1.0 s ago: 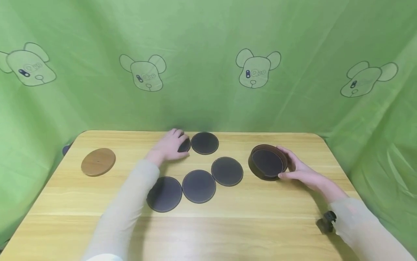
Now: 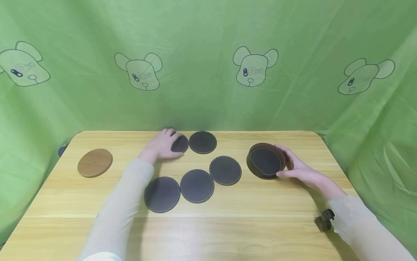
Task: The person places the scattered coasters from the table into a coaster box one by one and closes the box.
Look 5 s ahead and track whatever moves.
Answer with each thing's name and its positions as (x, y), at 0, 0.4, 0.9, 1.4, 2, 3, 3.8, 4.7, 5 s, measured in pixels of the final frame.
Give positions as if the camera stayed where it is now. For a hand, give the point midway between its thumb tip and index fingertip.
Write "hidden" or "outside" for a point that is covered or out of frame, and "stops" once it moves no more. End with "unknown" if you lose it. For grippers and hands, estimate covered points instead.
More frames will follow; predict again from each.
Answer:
dark round coaster: (175, 144) (175, 145) (176, 146) (183, 143) (203, 144) (232, 149) (258, 155) (268, 158) (269, 160)
left hand: (193, 144) (193, 145) (193, 146) (201, 143) (219, 143) (247, 150) (272, 157) (282, 160) (283, 161)

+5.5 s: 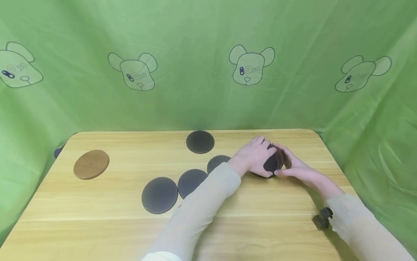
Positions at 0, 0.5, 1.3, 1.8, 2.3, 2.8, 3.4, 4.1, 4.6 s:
left hand: (282, 161) (282, 161) (275, 159) (264, 153) (247, 147) (233, 145) (221, 143) (217, 144) (217, 144)

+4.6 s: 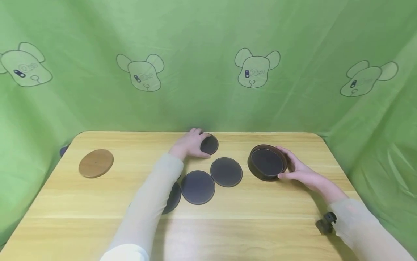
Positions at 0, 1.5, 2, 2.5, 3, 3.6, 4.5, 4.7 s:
dark round coaster: (206, 144) (213, 144) (226, 145) (240, 150) (254, 154) (267, 156) (270, 161) (270, 161)
left hand: (220, 145) (227, 145) (239, 147) (253, 151) (266, 156) (279, 159) (282, 163) (282, 162)

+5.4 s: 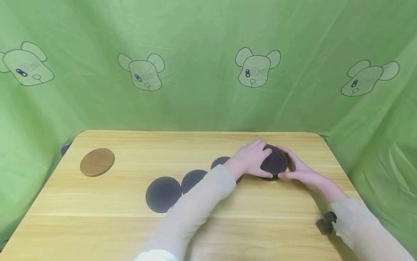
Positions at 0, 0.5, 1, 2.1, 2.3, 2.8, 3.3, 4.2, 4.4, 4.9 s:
dark round coaster: (224, 167) (224, 167) (224, 167) (224, 167) (224, 167) (228, 170) (227, 171) (229, 166) (231, 162) (242, 155)
left hand: (280, 163) (270, 160) (258, 161) (243, 176) (242, 176) (242, 175) (242, 174) (244, 168) (246, 165) (257, 158)

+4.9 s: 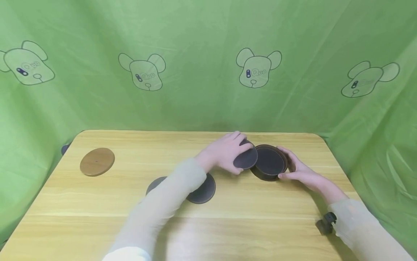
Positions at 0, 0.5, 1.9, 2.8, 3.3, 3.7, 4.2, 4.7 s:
dark round coaster: (243, 156) (256, 156) (270, 159) stops
left hand: (257, 158) (270, 159) (282, 162) (283, 163) (278, 162) (270, 164) (257, 165) (238, 174)

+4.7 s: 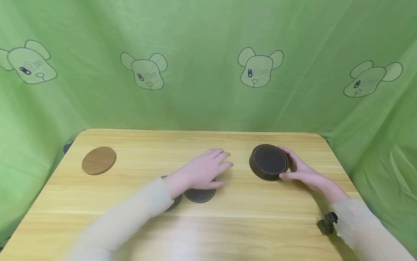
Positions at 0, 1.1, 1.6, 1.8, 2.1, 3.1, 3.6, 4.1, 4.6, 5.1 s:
dark round coaster: (200, 189) (201, 186) (201, 186) (201, 186) (200, 186) (213, 179) (228, 177) (245, 172) (259, 164) (267, 156)
left hand: (239, 173) (216, 187) (215, 188) (215, 188) (214, 188) (228, 180) (242, 178) (259, 173) (271, 164) (279, 158)

